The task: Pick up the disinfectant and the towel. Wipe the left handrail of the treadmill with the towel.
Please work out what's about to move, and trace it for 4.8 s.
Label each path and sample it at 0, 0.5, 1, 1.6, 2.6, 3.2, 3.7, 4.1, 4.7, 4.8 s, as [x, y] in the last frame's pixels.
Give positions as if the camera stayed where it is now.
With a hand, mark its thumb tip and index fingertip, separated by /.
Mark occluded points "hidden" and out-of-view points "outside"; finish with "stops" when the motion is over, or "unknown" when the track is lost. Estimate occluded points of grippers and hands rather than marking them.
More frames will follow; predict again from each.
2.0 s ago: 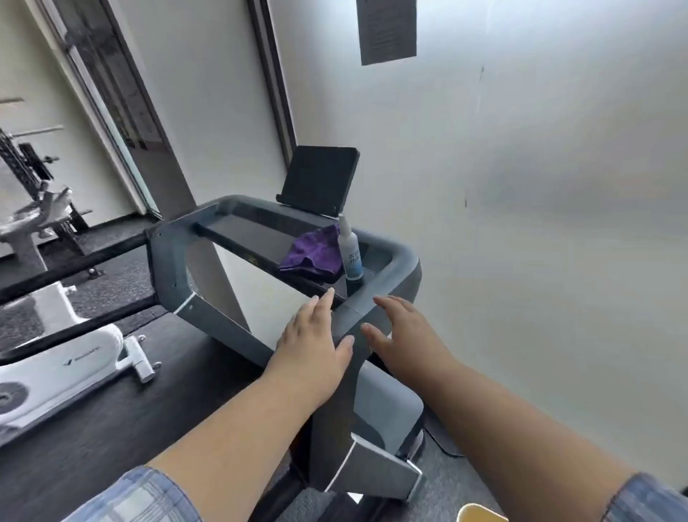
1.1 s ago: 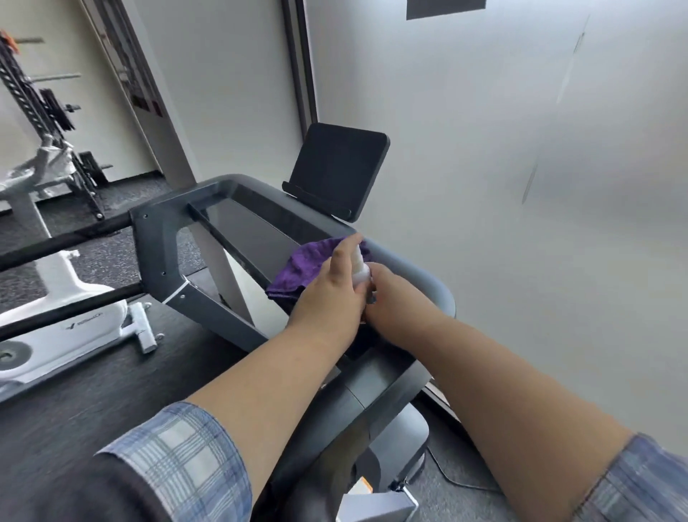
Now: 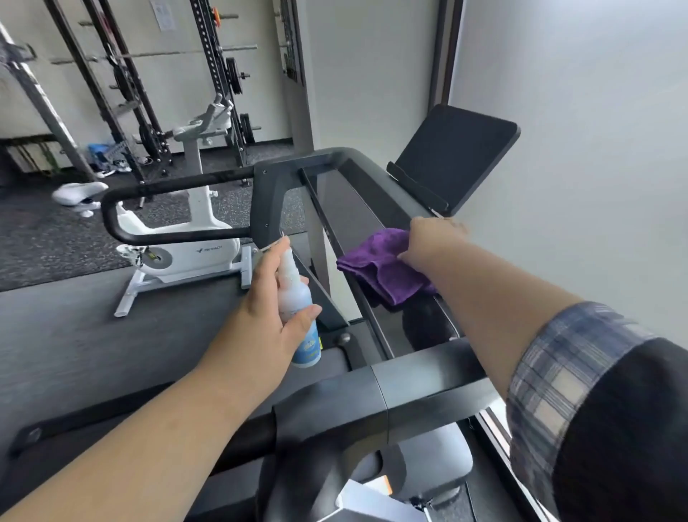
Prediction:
small white spray bottle: [298, 309] [237, 297] [24, 425] outside outside outside outside outside outside outside
purple towel: [387, 265] [340, 257] [226, 306] [221, 388] [168, 472] outside outside outside [232, 457] [226, 458]
left hand: [315, 307]/[293, 244] [245, 289]/[208, 227] [52, 401]/outside outside outside outside outside outside outside outside
right hand: [402, 254]/[417, 245] [340, 230]/[347, 240] [208, 304]/[199, 285] [163, 469]/[141, 424] outside/[91, 447] outside outside outside [174, 498]/[182, 408] [166, 514]/[177, 411]

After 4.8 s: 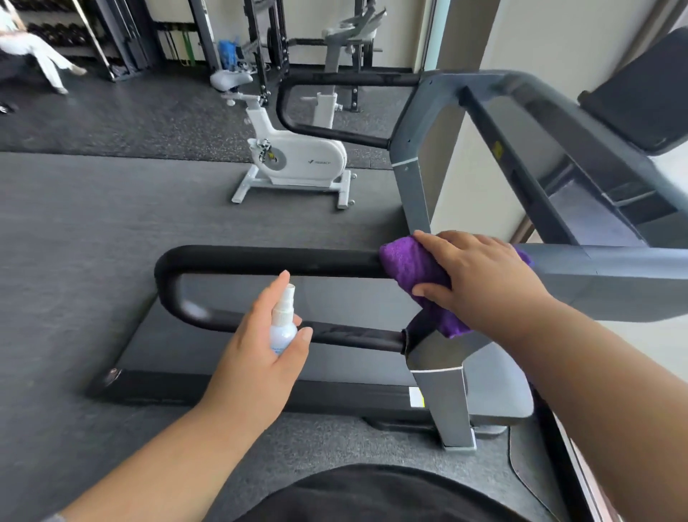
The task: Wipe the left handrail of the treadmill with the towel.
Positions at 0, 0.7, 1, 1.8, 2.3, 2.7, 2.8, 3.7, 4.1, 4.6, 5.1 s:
small white spray bottle: [283, 335] [272, 375] [243, 370] [55, 404] [28, 414] [62, 386] [73, 381] [316, 345] [361, 351] [401, 368] [379, 377]
purple towel: [427, 280] [318, 273] [371, 272] [168, 281] [185, 263] [204, 265] [235, 267] [398, 266] [373, 262] [425, 274] [356, 272]
left hand: [306, 332]/[294, 279] [297, 367]/[264, 312] [268, 362]/[236, 308] [101, 387]/[40, 350] [65, 402]/[26, 355] [98, 380]/[58, 330] [110, 374]/[68, 325] [340, 349]/[325, 293] [379, 352]/[373, 303] [420, 365]/[407, 312] [399, 370]/[375, 317]
right hand: [413, 285]/[419, 227] [301, 290]/[307, 241] [354, 289]/[365, 236] [155, 300]/[163, 263] [152, 312]/[161, 293] [190, 289]/[206, 232] [217, 287]/[240, 232] [370, 269]/[410, 251] [361, 290]/[387, 248] [425, 302]/[415, 226] [357, 292]/[351, 231]

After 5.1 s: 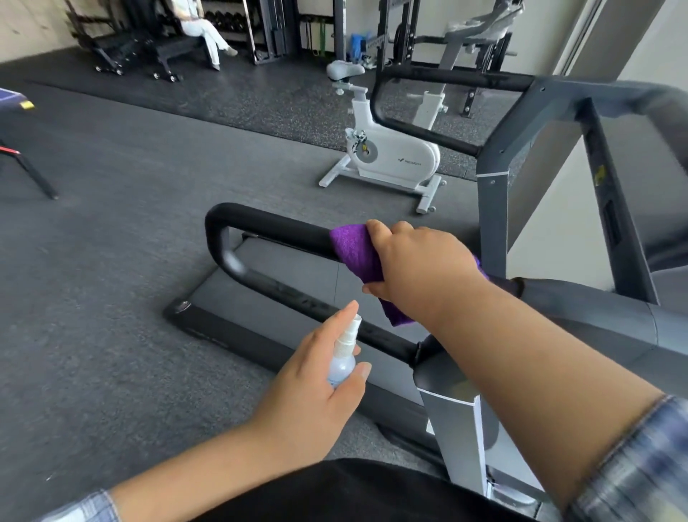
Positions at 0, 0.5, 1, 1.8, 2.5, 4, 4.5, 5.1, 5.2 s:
small white spray bottle: [341, 366] [293, 337] [180, 293] [113, 257] [105, 249] [301, 344] [243, 329] [141, 273] [127, 267]
purple towel: [368, 264] [373, 264] [254, 228] [247, 216] [209, 217] [418, 274] [328, 246] [222, 214] [211, 216]
left hand: [367, 368]/[355, 307] [320, 339]/[304, 284] [208, 296]/[192, 245] [144, 265]/[120, 216] [130, 259]/[121, 209] [328, 347]/[321, 294] [270, 336]/[261, 279] [174, 282]/[151, 231] [157, 279]/[142, 226]
right hand: [363, 283]/[375, 222] [356, 281]/[376, 217] [244, 244]/[252, 183] [208, 249]/[221, 245] [214, 240]/[215, 188] [399, 297]/[430, 240] [314, 268]/[342, 228] [227, 230]/[239, 200] [230, 233]/[228, 202]

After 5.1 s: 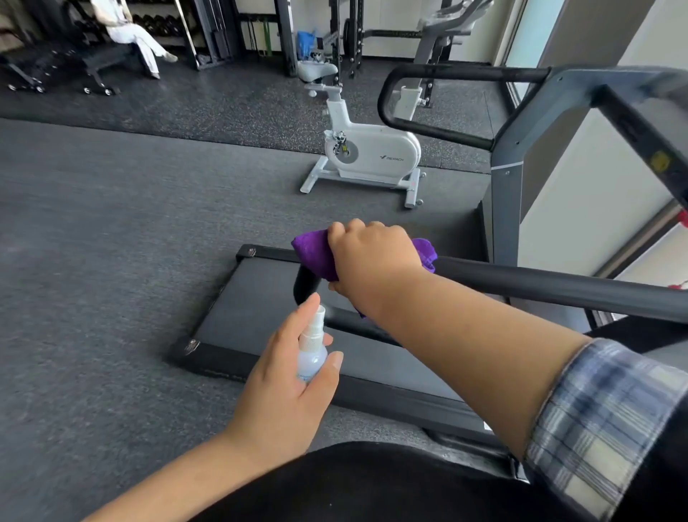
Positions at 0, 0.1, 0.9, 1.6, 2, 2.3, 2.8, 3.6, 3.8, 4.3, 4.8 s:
small white spray bottle: [312, 358] [299, 356] [324, 348] [552, 375] [514, 372] [419, 365] [281, 356] [362, 346] [427, 355] [509, 356] [329, 361]
purple towel: [326, 256] [307, 260] [312, 260] [592, 294] [523, 281] [417, 267] [292, 265] [377, 256] [460, 273] [591, 287] [362, 261]
left hand: [340, 358]/[324, 305] [329, 361]/[311, 301] [354, 356]/[343, 291] [561, 384]/[603, 327] [529, 378]/[539, 320] [439, 366]/[434, 308] [310, 359]/[290, 303] [393, 356]/[392, 303] [450, 366]/[467, 313] [530, 376]/[540, 310] [359, 366]/[340, 308]
right hand: [334, 274]/[344, 238] [334, 277]/[324, 241] [333, 279]/[317, 228] [580, 317]/[609, 267] [503, 308]/[534, 266] [399, 291]/[438, 257] [302, 281]/[306, 254] [362, 275]/[399, 242] [450, 276]/[480, 252] [583, 274]/[596, 270] [342, 265]/[358, 215]

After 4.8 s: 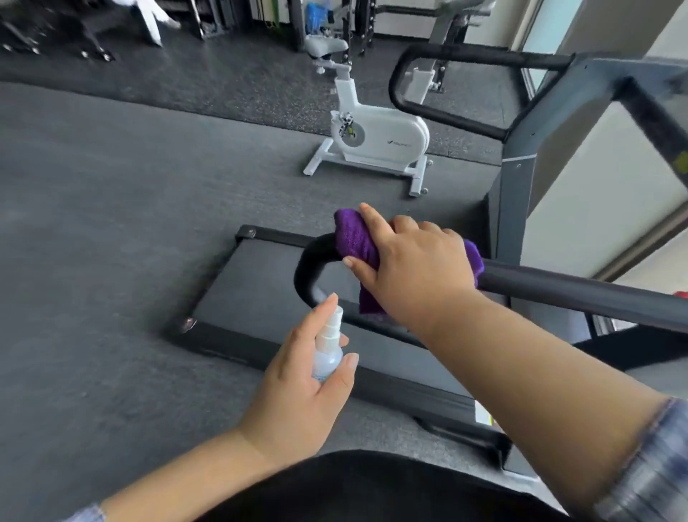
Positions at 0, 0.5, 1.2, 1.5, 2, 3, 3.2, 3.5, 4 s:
small white spray bottle: [327, 360] [222, 333] [358, 326] [463, 340] [521, 359] [229, 331] [214, 316] [252, 273] [477, 286]
purple towel: [365, 253] [329, 253] [414, 259] [582, 288] [566, 283] [319, 255] [303, 254] [327, 236] [624, 412]
left hand: [358, 366]/[342, 305] [255, 339]/[235, 278] [389, 347]/[393, 285] [480, 369]/[504, 302] [543, 369]/[552, 309] [262, 339]/[241, 279] [249, 326]/[226, 267] [289, 283]/[263, 202] [490, 289]/[514, 243]
right hand: [345, 257]/[365, 204] [284, 292]/[292, 283] [401, 261]/[437, 230] [590, 276]/[606, 255] [564, 278]/[568, 265] [276, 292]/[272, 292] [252, 294]/[239, 270] [317, 231]/[327, 200] outside/[641, 375]

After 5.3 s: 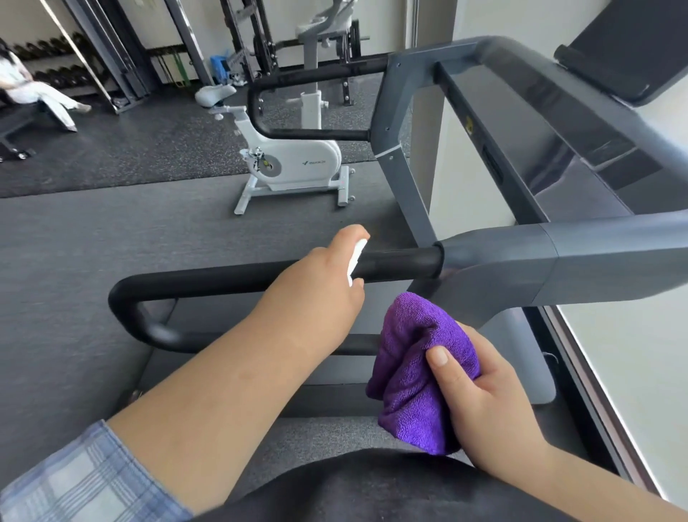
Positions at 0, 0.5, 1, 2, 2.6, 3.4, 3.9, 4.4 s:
small white spray bottle: [353, 274] [185, 297] [99, 307] [238, 317] [209, 359] [50, 378] outside outside
purple towel: [421, 371] [282, 394] [195, 403] [369, 263] [313, 279] [124, 294] [106, 314] [148, 280]
left hand: [359, 274]/[362, 233] [195, 295]/[182, 257] [106, 308]/[97, 275] [263, 314]/[247, 266] [239, 351]/[213, 305] [92, 367]/[48, 323] [15, 362]/outside outside
right hand: [431, 351]/[418, 324] [286, 377]/[279, 348] [199, 385]/[193, 359] [349, 245]/[364, 234] [305, 316]/[310, 245] [146, 307]/[107, 270] [114, 335]/[108, 310] [114, 325]/[125, 317]

